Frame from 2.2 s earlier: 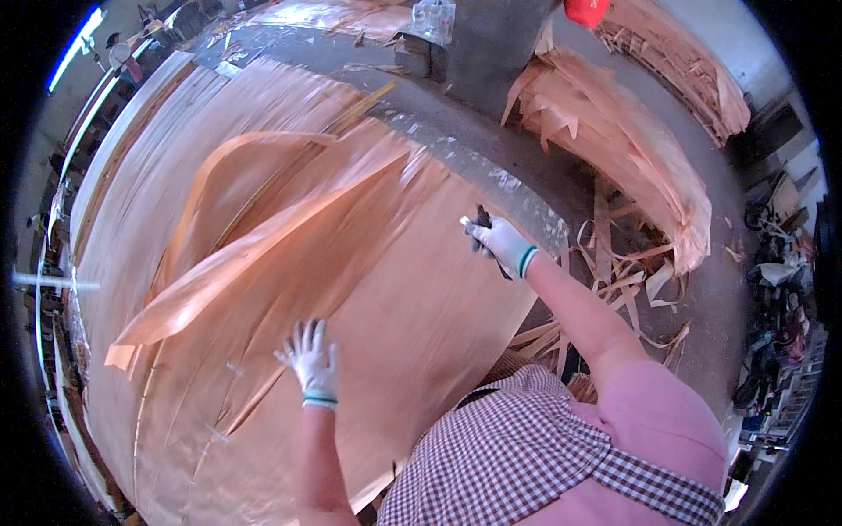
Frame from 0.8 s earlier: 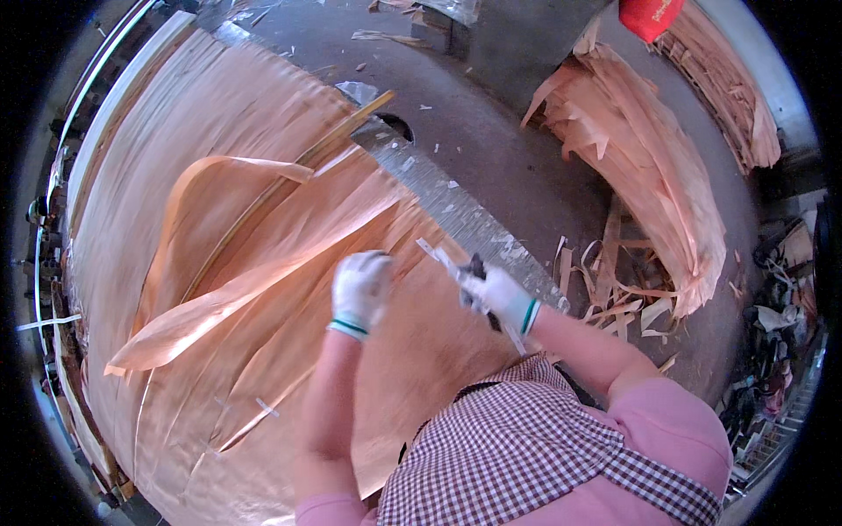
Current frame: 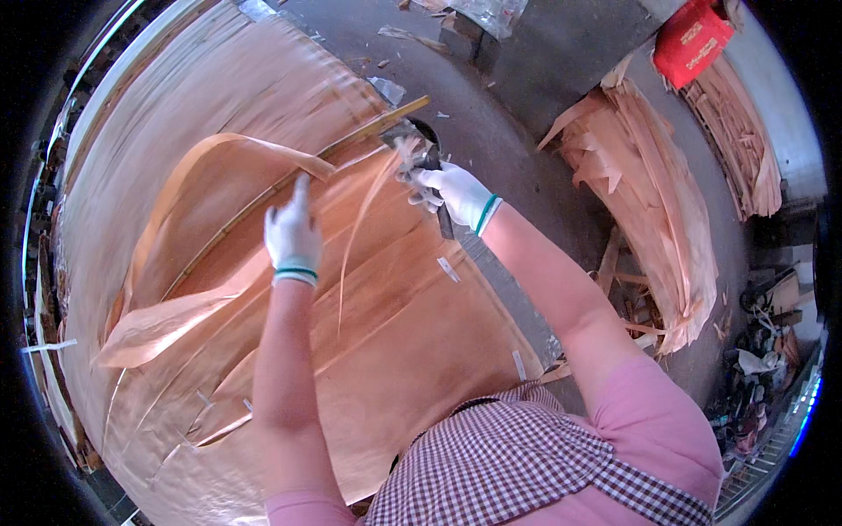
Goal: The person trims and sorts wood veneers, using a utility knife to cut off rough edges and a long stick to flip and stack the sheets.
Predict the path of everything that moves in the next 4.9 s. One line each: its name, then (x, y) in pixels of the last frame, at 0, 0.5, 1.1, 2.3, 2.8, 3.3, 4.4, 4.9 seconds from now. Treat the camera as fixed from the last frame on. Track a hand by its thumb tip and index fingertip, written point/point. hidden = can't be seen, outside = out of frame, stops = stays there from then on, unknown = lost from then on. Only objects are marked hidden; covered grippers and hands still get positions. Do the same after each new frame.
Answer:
utility knife: (439, 197) (444, 192) (466, 191) (358, 312) (401, 318) (370, 294) (633, 400) (738, 354)
long curled veneer strips: (237, 276) (224, 239) (224, 239) (224, 239) (224, 239) (224, 239) (375, 292) (580, 305)
left hand: (307, 218)/(299, 175) (360, 242)/(364, 212) (433, 278)/(429, 252) (323, 320)/(294, 295) (329, 331)/(309, 304) (322, 365)/(294, 345) (256, 409)/(259, 379) (465, 329)/(488, 289)
right hand: (415, 174)/(406, 175) (418, 155)/(420, 163) (431, 175)/(436, 185) (322, 302)/(329, 315) (363, 318)/(368, 324) (373, 302)/(370, 293) (633, 384)/(650, 359) (735, 355)/(744, 340)

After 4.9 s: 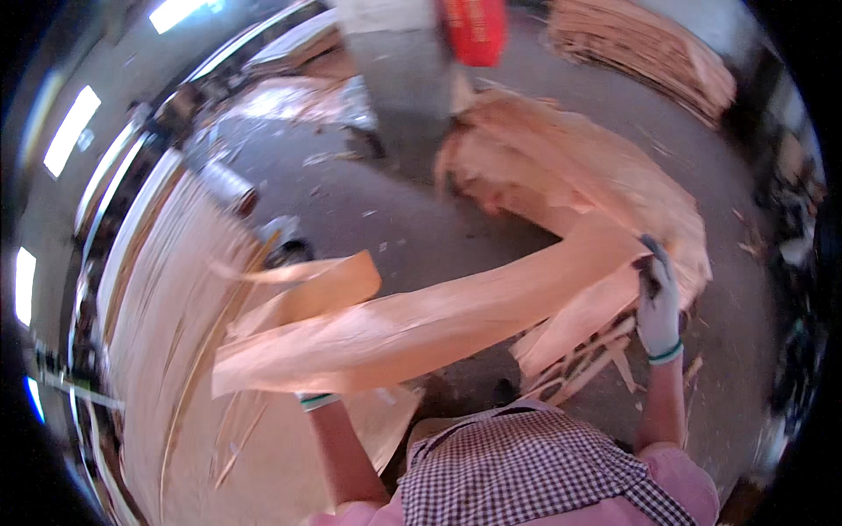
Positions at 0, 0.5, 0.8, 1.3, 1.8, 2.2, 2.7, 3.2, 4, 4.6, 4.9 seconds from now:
utility knife: (647, 272) (708, 276) (704, 240) (624, 209) (442, 204) (301, 241) (247, 236) (253, 215) (337, 262) (560, 381) (620, 408)
long bamboo stick: (208, 348) (208, 348) (208, 348) (208, 348) (208, 348) (208, 348) (217, 380) (195, 341) (358, 321) (532, 428) (655, 455)
long curled veneer strips: (441, 320) (576, 216) (640, 162) (596, 213) stops
large taped veneer sheet: (224, 421) (224, 421) (224, 421) (224, 421) (224, 421) (224, 421) (224, 421) (176, 332) (216, 381) outside outside
left hand: (278, 350)/(291, 326) (507, 158)/(513, 156) (578, 78)/(587, 82) (451, 225)/(455, 230) (417, 250)/(420, 255) (300, 268)/(298, 268) (280, 284)/(264, 302) (219, 313)/(220, 318) (274, 281)/(253, 314) (526, 469)/(537, 468) (670, 498)/(673, 498)
right hand: (647, 275)/(641, 250) (707, 278)/(705, 276) (704, 239)/(703, 240) (627, 210)/(626, 214) (443, 204)/(441, 206) (306, 235)/(300, 235) (253, 240)/(255, 241) (257, 216)/(253, 218) (348, 265)/(347, 267) (583, 370)/(560, 392) (634, 404)/(627, 405)

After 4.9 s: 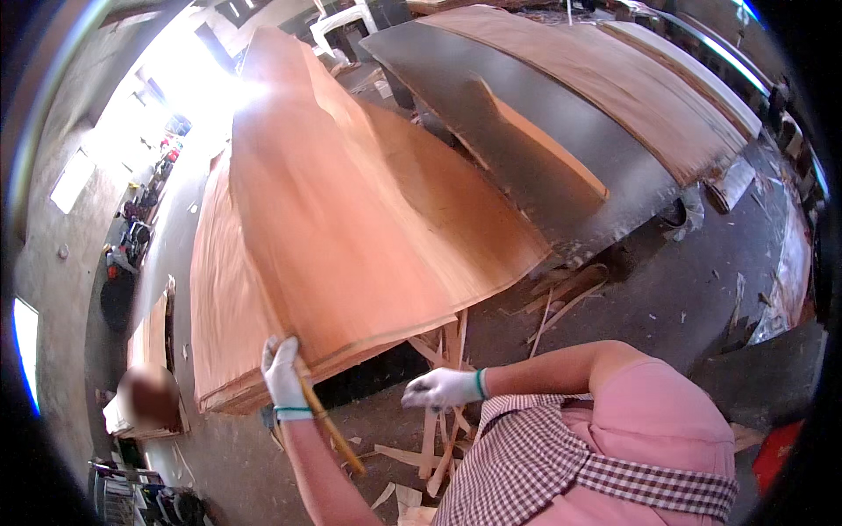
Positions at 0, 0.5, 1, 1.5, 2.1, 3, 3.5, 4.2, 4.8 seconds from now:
utility knife: (414, 391) hidden hidden hidden hidden hidden (383, 333) (341, 357) (269, 301)
long bamboo stick: (313, 401) (228, 445) (217, 416) (204, 318) (226, 403) (230, 413) (225, 385) (198, 297) (198, 297)
large taped veneer sheet: (355, 210) (269, 262) (254, 248) (256, 252) (273, 258) (287, 272) (284, 312) (261, 287) (255, 258)
left hand: (289, 338)/(285, 340) (206, 389)/(204, 382) (198, 362)/(194, 358) (204, 352)/(203, 344) (225, 379)/(225, 380) (230, 388)/(227, 384) (230, 388)/(229, 385) (244, 377)/(228, 366) (243, 380)/(230, 368)
right hand: (407, 401)/(407, 401) (477, 296)/(453, 291) (382, 272)/(384, 275) (362, 309)/(363, 311) (368, 327)/(371, 331) (370, 318)/(371, 323) (383, 319)/(382, 324) (341, 348)/(341, 349) (268, 308)/(270, 305)

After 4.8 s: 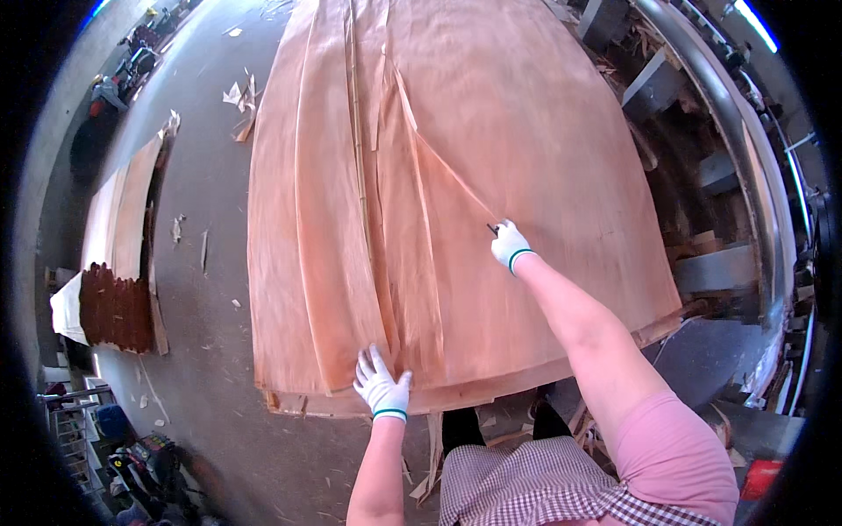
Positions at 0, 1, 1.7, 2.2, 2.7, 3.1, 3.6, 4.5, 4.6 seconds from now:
utility knife: (493, 229) hidden (604, 444) (627, 412) (624, 436) (621, 419) (642, 462) (659, 480) (660, 478)
long bamboo stick: (363, 191) (363, 191) (580, 232) (586, 209) (594, 237) (573, 213) (634, 259) (665, 293) (666, 289)
left hand: (408, 374)/(371, 347) (363, 396)/(324, 403) (577, 434)/(580, 441) (603, 411)/(608, 392) (519, 386)/(524, 380) (505, 395)/(511, 391) (506, 403)/(512, 400) (515, 401)/(521, 398) (517, 400)/(522, 397)
right hand: (494, 242)/(488, 234) (609, 459)/(607, 460) (601, 459)/(589, 443) (617, 434)/(612, 415) (619, 445)/(622, 426) (616, 431)/(621, 416) (635, 468)/(640, 449) (654, 484)/(658, 469) (655, 483)/(659, 468)

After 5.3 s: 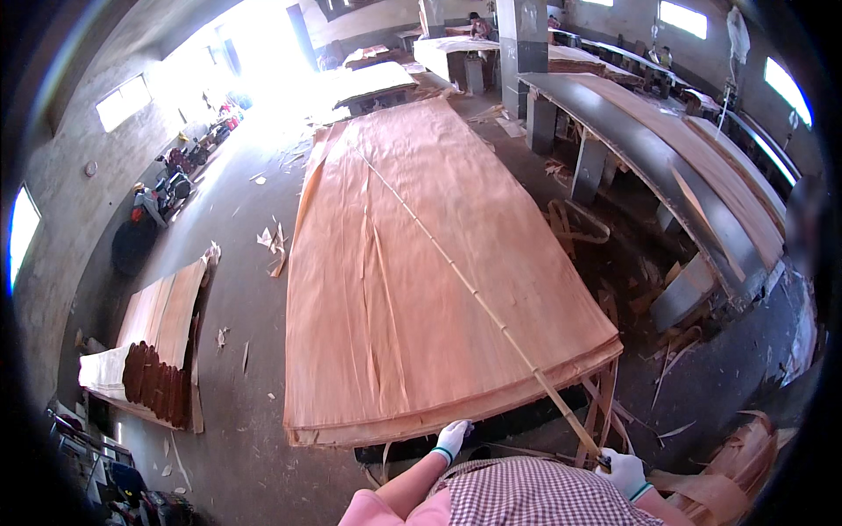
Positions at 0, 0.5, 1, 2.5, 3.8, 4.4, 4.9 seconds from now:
utility knife: (603, 462) (568, 431) (527, 377) (533, 415) hidden (571, 453) (592, 446)
long bamboo stick: (474, 292) (450, 279) (437, 248) (436, 277) (486, 358) (449, 310) (502, 318)
left hand: (465, 422)/(473, 421) (469, 416)/(476, 415) (460, 425)/(467, 424) (473, 420)/(479, 420) (493, 464)/(497, 462) (471, 432)/(475, 430) (495, 424)/(500, 425)
right hand: (596, 467)/(599, 452) (560, 438)/(561, 422) (524, 385)/(530, 380) (530, 424)/(531, 409) outside/(655, 525) (563, 463)/(566, 451) (586, 452)/(587, 440)

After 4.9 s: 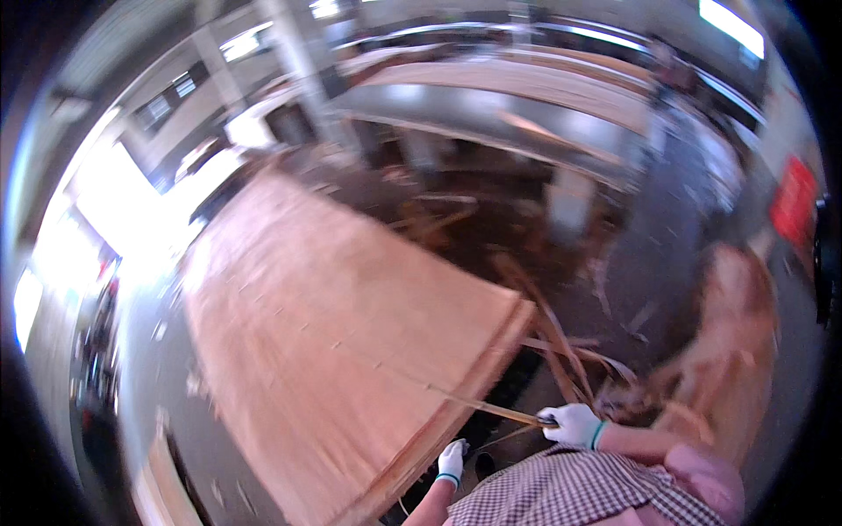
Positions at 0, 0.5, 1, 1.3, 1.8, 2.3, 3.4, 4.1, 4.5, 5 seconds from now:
utility knife: (547, 421) (624, 351) (673, 235) (682, 187) (677, 141) (663, 141) (649, 113) stops
long bamboo stick: (382, 367) (502, 283) (579, 163) (603, 124) (637, 109) (611, 105) (605, 93) stops
short veneer offcut: (553, 138) (553, 138) (553, 138) (553, 149) (546, 191) hidden hidden hidden hidden hidden
large veneer sheet with central split: (526, 82) (526, 82) (526, 82) (526, 82) (526, 82) (526, 82) (526, 82) (575, 130) stops
left hand: (458, 443)/(464, 440) (538, 340)/(542, 335) (594, 210)/(589, 197) (596, 176)/(586, 166) (576, 201)/(571, 205) (630, 136)/(627, 137) (630, 138)/(628, 140) (630, 148)/(628, 150) stops
right hand: (543, 431)/(539, 418) (629, 356)/(622, 352) (674, 237)/(669, 232) (685, 188)/(683, 186) (676, 142)/(675, 142) (664, 143)/(664, 145) (649, 116)/(649, 116) stops

